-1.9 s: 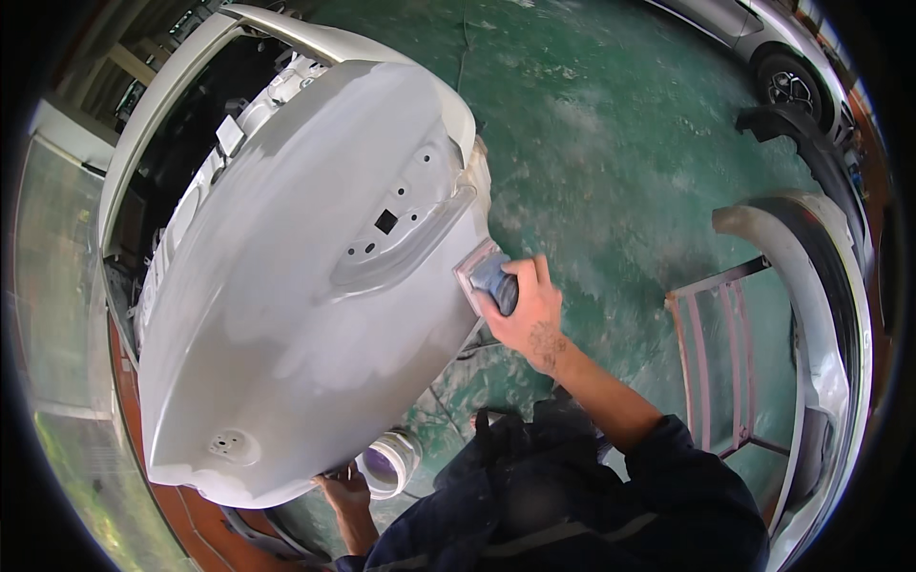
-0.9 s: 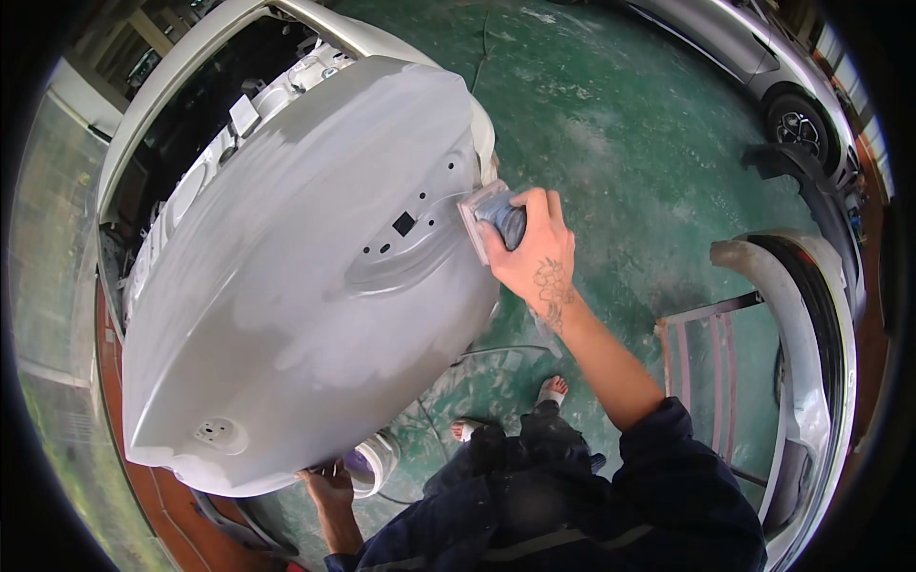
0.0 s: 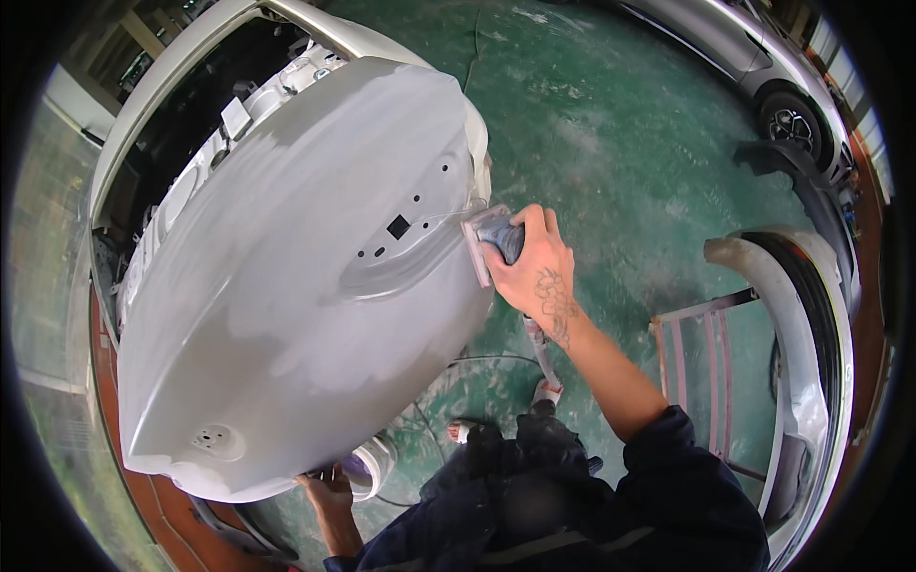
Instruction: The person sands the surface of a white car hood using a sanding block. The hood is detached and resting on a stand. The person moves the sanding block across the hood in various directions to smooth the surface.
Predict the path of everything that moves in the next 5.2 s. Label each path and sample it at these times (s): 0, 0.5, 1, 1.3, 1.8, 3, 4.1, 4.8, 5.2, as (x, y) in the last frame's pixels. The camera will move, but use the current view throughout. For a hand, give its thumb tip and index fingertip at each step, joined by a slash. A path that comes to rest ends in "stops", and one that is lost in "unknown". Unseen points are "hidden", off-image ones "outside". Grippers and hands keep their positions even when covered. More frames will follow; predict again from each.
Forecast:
blue handheld sander: (494, 240) (484, 221) (498, 211) (493, 250) (442, 321) (391, 321) (426, 302) (437, 325) (391, 339)
right hand: (488, 254)/(519, 230) (481, 223)/(512, 199) (489, 222)/(521, 200) (487, 259)/(518, 237) (436, 352)/(456, 319) (397, 357)/(409, 322) (419, 333)/(440, 302) (437, 347)/(453, 316) (401, 371)/(401, 345)

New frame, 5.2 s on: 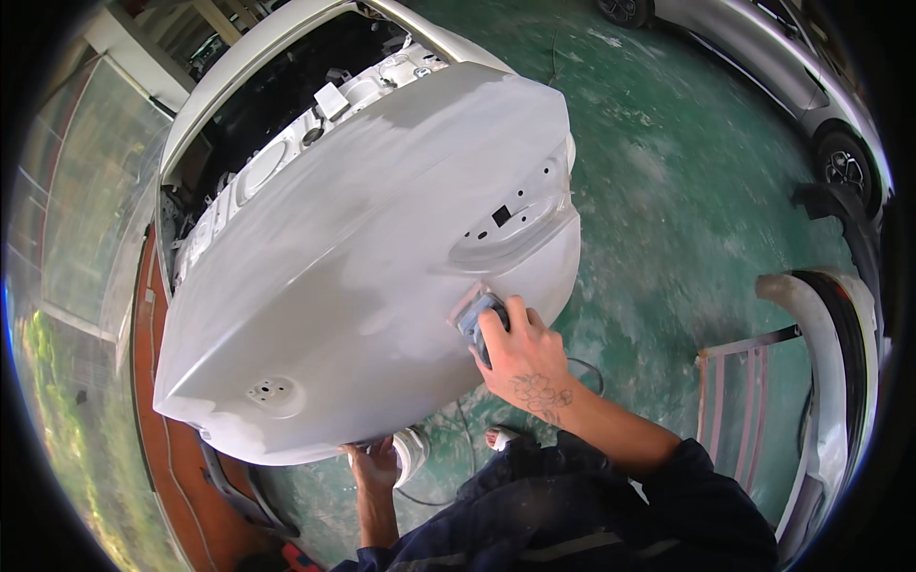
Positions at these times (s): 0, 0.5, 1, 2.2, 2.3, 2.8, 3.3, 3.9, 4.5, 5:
blue handheld sander: (478, 317) (448, 326) (432, 323) (406, 330) (379, 357) (399, 350) (483, 311) (550, 317) (435, 402) (370, 446)
white primed car hood (trunk lid): (365, 275) (365, 277) (366, 278) (368, 278) (370, 279) (379, 278) (377, 279) (377, 276) (362, 281) (344, 316)
left hand: (334, 441)/(363, 430) (336, 440)/(370, 428) (336, 440)/(372, 429) (337, 443)/(361, 427) (336, 442)/(362, 428) (334, 440)/(362, 424) (336, 439)/(362, 425) (326, 449)/(357, 437) (262, 456)/(290, 449) (269, 458)/(289, 448)
right hand: (481, 350)/(489, 323) (450, 360)/(458, 330) (431, 355)/(443, 323) (410, 360)/(416, 336) (396, 381)/(396, 362) (410, 383)/(407, 357) (475, 335)/(498, 306) (538, 333)/(568, 311) (426, 416)/(445, 405) (369, 456)/(377, 452)

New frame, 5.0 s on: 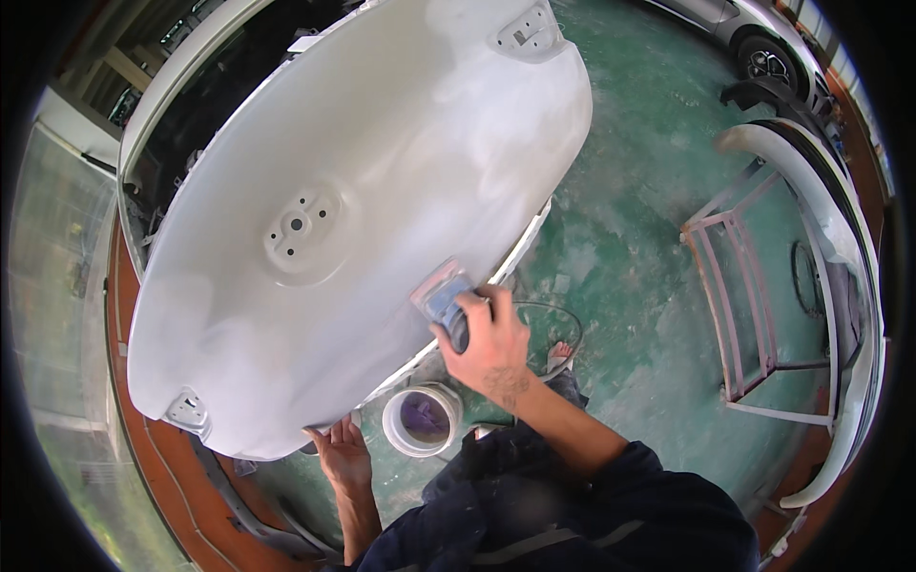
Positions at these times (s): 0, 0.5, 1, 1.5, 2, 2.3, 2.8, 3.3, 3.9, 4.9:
blue handheld sander: (447, 300) (423, 323) (561, 201) (483, 281) (563, 198) (544, 204) (549, 199) (462, 291) (462, 220) (336, 314)
right hand: (444, 326)/(461, 295) (426, 349)/(433, 320) (547, 217)/(574, 194) (477, 303)/(504, 273) (553, 208)/(583, 187) (539, 214)/(568, 192) (542, 212)/(575, 190) (465, 322)/(476, 284) (467, 252)/(482, 209) (365, 345)/(356, 314)

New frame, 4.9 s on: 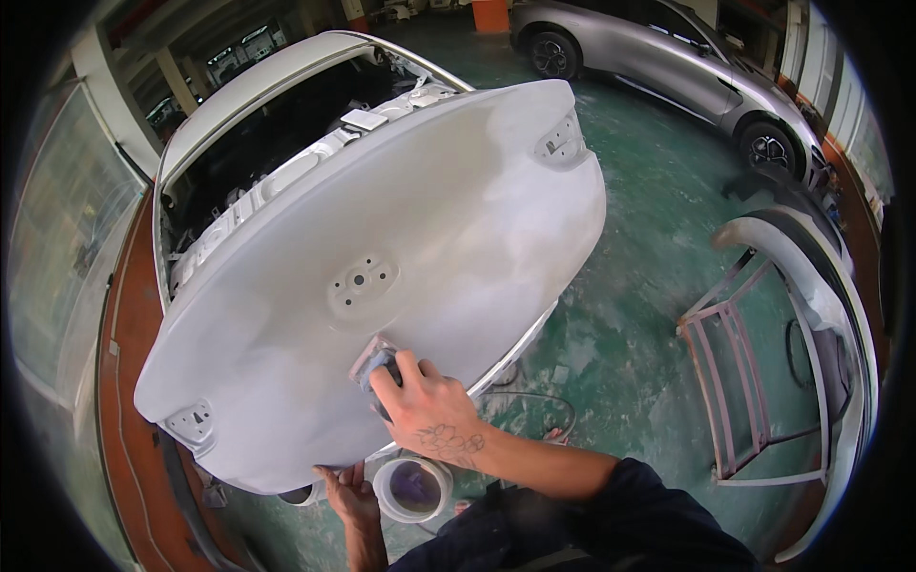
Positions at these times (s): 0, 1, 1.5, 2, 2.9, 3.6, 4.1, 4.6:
blue handheld sander: (378, 368) (536, 278) (410, 388) (550, 286) (335, 427) (318, 407) (376, 346) (470, 275)
white primed car hood (trunk lid): (379, 290) (380, 293) (380, 288) (380, 287) (357, 299) stops
left hand: (311, 467)/(333, 456) (304, 471)/(326, 461) (301, 469)/(326, 460) (302, 470)/(323, 460) (272, 482)/(285, 473) stops
right hand: (396, 397)/(398, 369) (527, 294)/(552, 267) (419, 415)/(422, 387) (544, 300)/(567, 276) (361, 450)/(353, 430) (340, 436)/(324, 411) (387, 373)/(385, 343) (466, 292)/(484, 259)

